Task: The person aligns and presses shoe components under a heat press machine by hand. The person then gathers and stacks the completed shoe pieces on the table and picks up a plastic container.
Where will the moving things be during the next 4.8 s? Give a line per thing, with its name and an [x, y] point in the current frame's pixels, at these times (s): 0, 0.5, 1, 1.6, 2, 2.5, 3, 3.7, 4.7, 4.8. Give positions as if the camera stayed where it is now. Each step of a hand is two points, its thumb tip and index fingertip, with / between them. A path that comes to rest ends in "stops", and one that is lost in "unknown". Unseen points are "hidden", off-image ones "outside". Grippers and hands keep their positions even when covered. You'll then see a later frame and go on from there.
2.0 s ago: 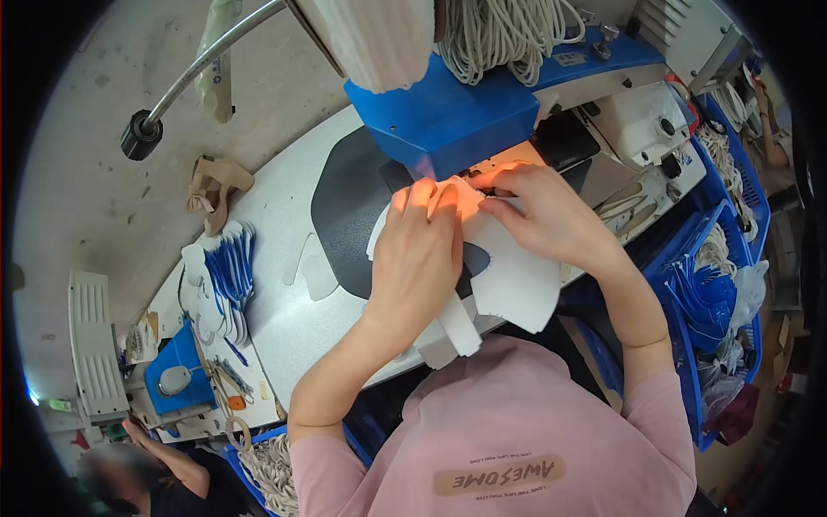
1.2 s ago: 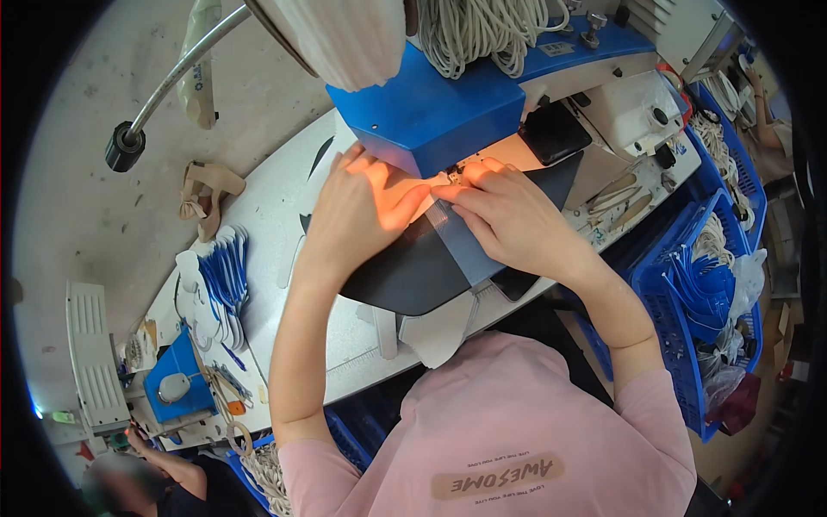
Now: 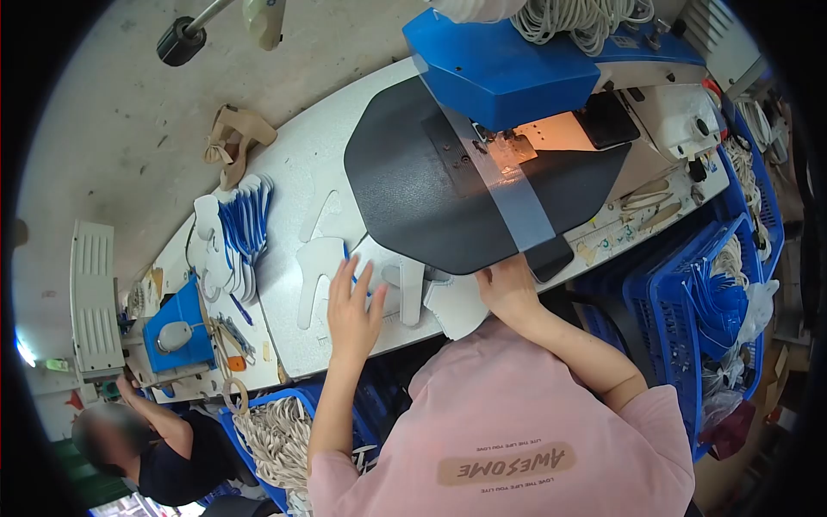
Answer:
white shoe upper piece with blue edge: [452, 305] [473, 311] [474, 311] [467, 245] [520, 230] [529, 227] [535, 214] [447, 142] [312, 229] [289, 249]
left hand: [374, 293]/[369, 266] [423, 260]/[425, 250] [432, 260]/[436, 250] [450, 323]/[451, 313] [517, 238]/[517, 203] [509, 198]/[504, 160] [500, 190]/[498, 161] [481, 148]/[466, 133] [345, 280]/[327, 244] [322, 291]/[298, 264]
right hand: [477, 269]/[478, 255] [494, 284]/[495, 261] [494, 282]/[497, 259] [520, 249]/[513, 228] [528, 192]/[522, 165] [531, 175]/[513, 149] [535, 159]/[527, 149] [528, 171]/[516, 158] [549, 195]/[535, 184] [592, 159]/[584, 144]

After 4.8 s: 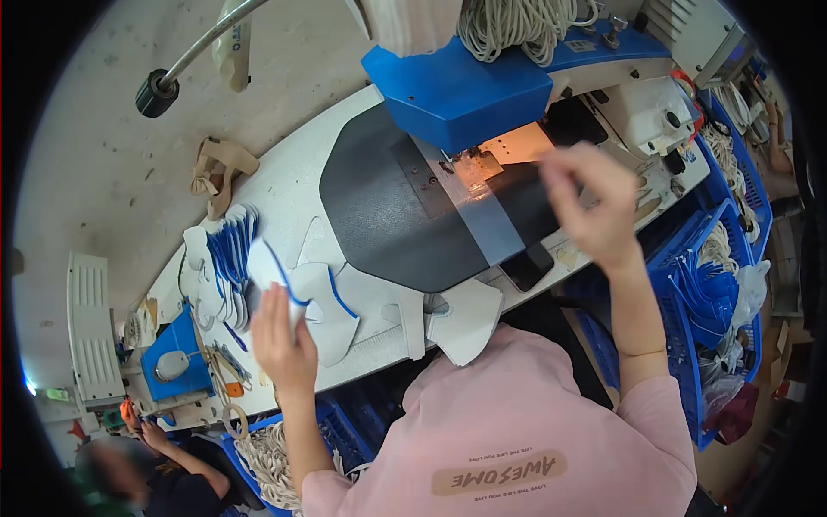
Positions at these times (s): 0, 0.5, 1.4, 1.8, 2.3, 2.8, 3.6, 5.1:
white shoe upper piece with blue edge: [274, 278] [301, 307] [301, 307] [301, 307] [301, 307] [301, 307] [301, 307] hidden
white shoe upper piece with blue edge: [464, 318] [464, 318] [464, 318] [463, 320] [465, 247] [499, 239] [492, 216] [310, 302]
left hand: [307, 316]/[283, 292] [390, 285]/[374, 262] [405, 277]/[412, 267] [411, 280]/[414, 270] [422, 242]/[422, 204] [467, 219]/[464, 181] [450, 203]/[445, 190] [315, 324]/[300, 303]
right hand: [552, 170]/[542, 157] [614, 20]/[622, 16] [604, 38]/[610, 40] [531, 269]/[526, 246] [491, 240]/[491, 213] [495, 202]/[478, 177] [507, 168]/[500, 160] [458, 290]/[463, 280]

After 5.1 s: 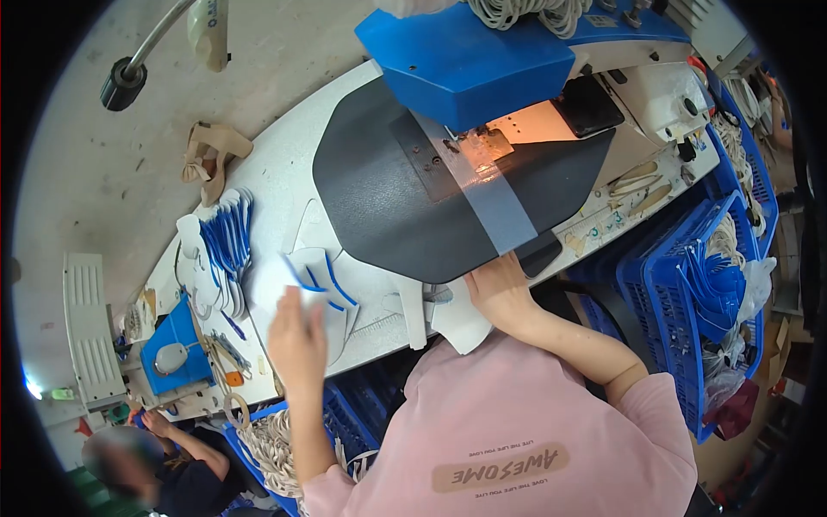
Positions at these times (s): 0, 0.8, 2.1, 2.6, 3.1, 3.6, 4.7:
white shoe upper piece with blue edge: [459, 321] [450, 321] [506, 228] [513, 209] [500, 179] [400, 118] [296, 299]
left hand: [312, 313]/[295, 292] [396, 264]/[399, 245] [479, 219]/[467, 170] [478, 195]/[467, 153] [455, 178]/[449, 160] [434, 139]/[424, 123] [361, 286]/[346, 263]
right hand: [462, 275]/[467, 264] [466, 273]/[465, 257] [507, 191]/[491, 159] [503, 166]/[487, 142] [517, 145]/[514, 135] [498, 162]/[479, 149] [458, 277]/[464, 267]

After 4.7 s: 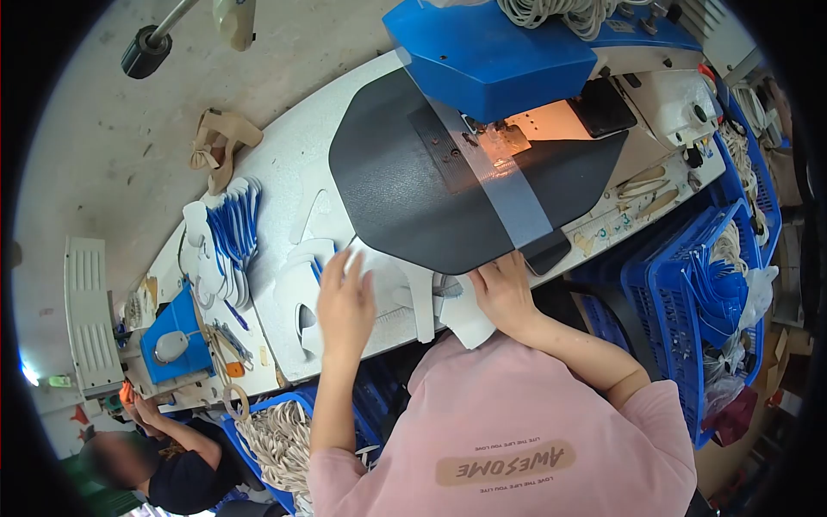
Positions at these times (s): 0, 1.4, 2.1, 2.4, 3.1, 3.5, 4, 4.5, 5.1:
white shoe upper piece with blue edge: [463, 313] [525, 216] [472, 166] [424, 117] [243, 261] [301, 288] stops
white shoe upper piece with blue edge: hidden hidden [496, 293] [496, 293] [496, 293] [496, 293] [475, 217] [528, 220] [524, 189]
left hand: [372, 278]/[357, 254] [496, 189]/[491, 146] [475, 157]/[466, 138] [462, 135]/[451, 116] [273, 286]/[250, 263] [398, 255]/[390, 235] [432, 220]/[427, 174] [501, 200]/[494, 155] [485, 182]/[481, 148]
right hand: [470, 272]/[476, 262] [518, 160]/[503, 137] [518, 152]/[510, 141] [511, 161]/[496, 146] [467, 274]/[481, 264] [471, 274]/[471, 260] [515, 213]/[515, 196] [519, 169]/[508, 153] [527, 145]/[519, 135]

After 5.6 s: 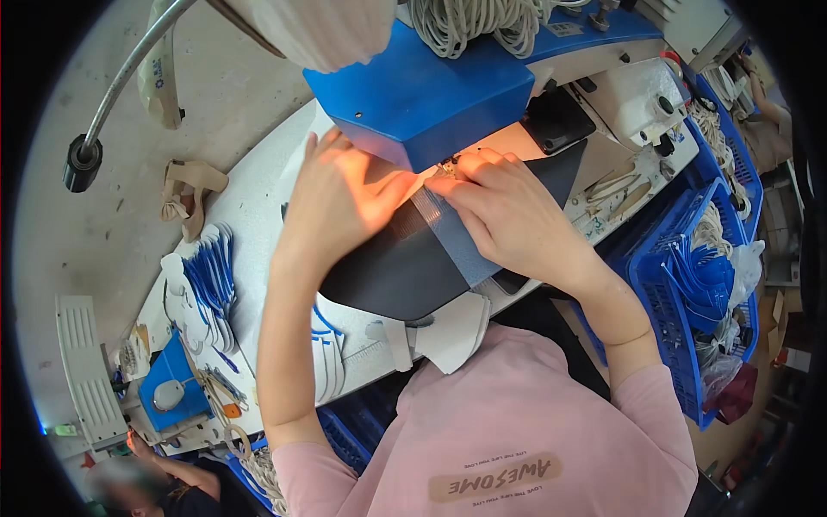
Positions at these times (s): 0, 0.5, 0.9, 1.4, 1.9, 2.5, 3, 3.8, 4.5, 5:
white shoe upper piece with blue edge: [362, 168] [265, 242] [276, 349] [271, 340] [271, 340] [271, 340] [271, 340] hidden hidden hidden
white shoe upper piece with blue edge: [452, 332] [452, 332] [452, 332] [433, 252] [475, 259] [464, 237] [366, 175] [270, 341] [266, 352] [266, 352]
white shoe upper piece with blue edge: hidden hidden hidden hidden hidden [449, 341] [449, 341] [449, 341] [432, 354] [393, 330]
left hand: [396, 171]/[389, 155] [273, 278]/[253, 245] [319, 339]/[297, 318] [383, 262]/[359, 219] [447, 241]/[436, 194] [429, 223]/[422, 192] [402, 179]/[391, 156] [285, 352]/[270, 340] [384, 290]/[385, 279] [373, 278]/[374, 254]
right hand: [456, 195]/[440, 182] [450, 310]/[450, 298] [442, 304]/[444, 289] [467, 238]/[460, 220] [470, 211]/[448, 185] [471, 177]/[460, 165] [456, 199]/[443, 180] [442, 307]/[449, 294] [443, 306]/[446, 290] [476, 278]/[462, 254]

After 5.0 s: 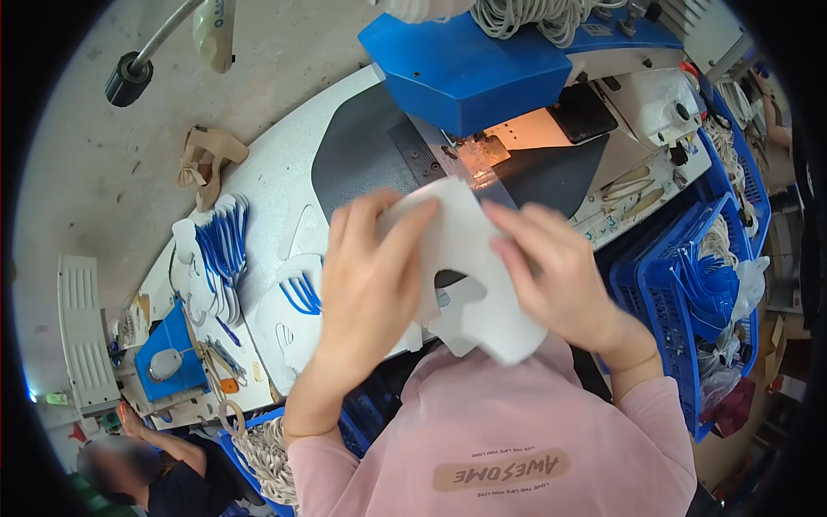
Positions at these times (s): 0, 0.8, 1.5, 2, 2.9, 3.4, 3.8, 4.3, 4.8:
white shoe upper piece with blue edge: [463, 243] [509, 217] [458, 182] [385, 120] [290, 296] stops
white shoe upper piece with blue edge: hidden hidden [465, 315] [465, 315] [465, 315] [439, 321] [498, 236] [503, 220] [488, 199]
left hand: [407, 237]/[411, 212] [473, 193]/[469, 156] [444, 170]/[441, 150] [422, 148]/[411, 122] [386, 268]/[381, 248] [403, 308]/[398, 272] [477, 216]/[474, 175] [476, 192]/[467, 154] [454, 190]/[450, 175]
right hand: [506, 247]/[494, 222] [504, 177]/[479, 147] [502, 162]/[491, 147] [492, 224]/[484, 218] [459, 287]/[463, 274] [477, 307]/[471, 299] [501, 188]/[493, 177] [496, 166]/[482, 147] [503, 153]/[496, 143]

